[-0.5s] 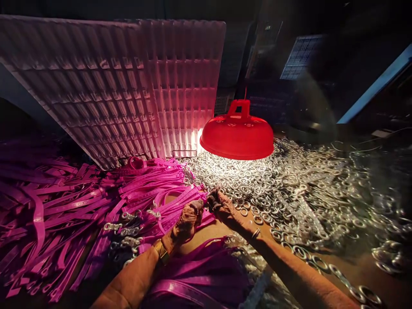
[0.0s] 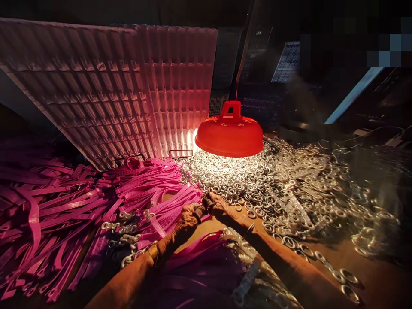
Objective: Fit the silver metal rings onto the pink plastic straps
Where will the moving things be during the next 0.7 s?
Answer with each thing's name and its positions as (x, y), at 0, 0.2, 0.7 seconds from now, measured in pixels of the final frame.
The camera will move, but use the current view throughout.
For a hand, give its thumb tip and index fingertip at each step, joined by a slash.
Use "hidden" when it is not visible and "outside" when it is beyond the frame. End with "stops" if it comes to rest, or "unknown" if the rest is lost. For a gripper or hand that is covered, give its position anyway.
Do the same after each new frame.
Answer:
pink plastic strap: (193, 220) (186, 235) outside
silver metal ring: (205, 200) (203, 201) (220, 271)
left hand: (207, 210)/(201, 218) (203, 206)/(198, 214) (224, 270)/(211, 293)
right hand: (206, 198)/(209, 204) (203, 198)/(206, 204) (224, 301)/(217, 278)

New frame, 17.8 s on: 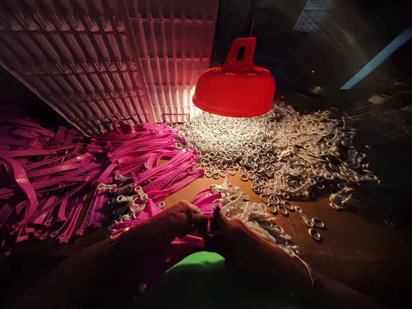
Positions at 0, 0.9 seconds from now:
pink plastic strap: (177, 247) (205, 255)
left hand: (214, 217)/(196, 228) (219, 251)/(204, 268)

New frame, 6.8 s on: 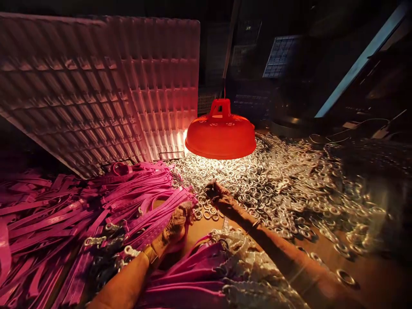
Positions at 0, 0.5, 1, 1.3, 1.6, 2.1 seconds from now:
pink plastic strap: hidden hidden (188, 240) (168, 251) outside outside
silver metal ring: (210, 188) (202, 202) (200, 205) (199, 217) (213, 286) (215, 305)
right hand: (206, 188)/(209, 190) (202, 207)/(196, 195) (200, 200)/(202, 206) (197, 224)/(196, 217) outside/(212, 299) outside

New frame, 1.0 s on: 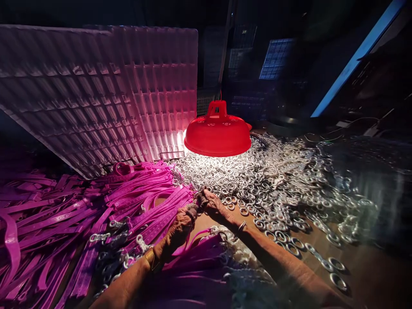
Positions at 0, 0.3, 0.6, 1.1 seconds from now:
pink plastic strap: (189, 233) (171, 241) (183, 308) outside
silver metal ring: (200, 200) (200, 211) (213, 272) (216, 288)
right hand: (200, 196)/(202, 201) (197, 217)/(197, 211) (216, 307)/(213, 283) outside

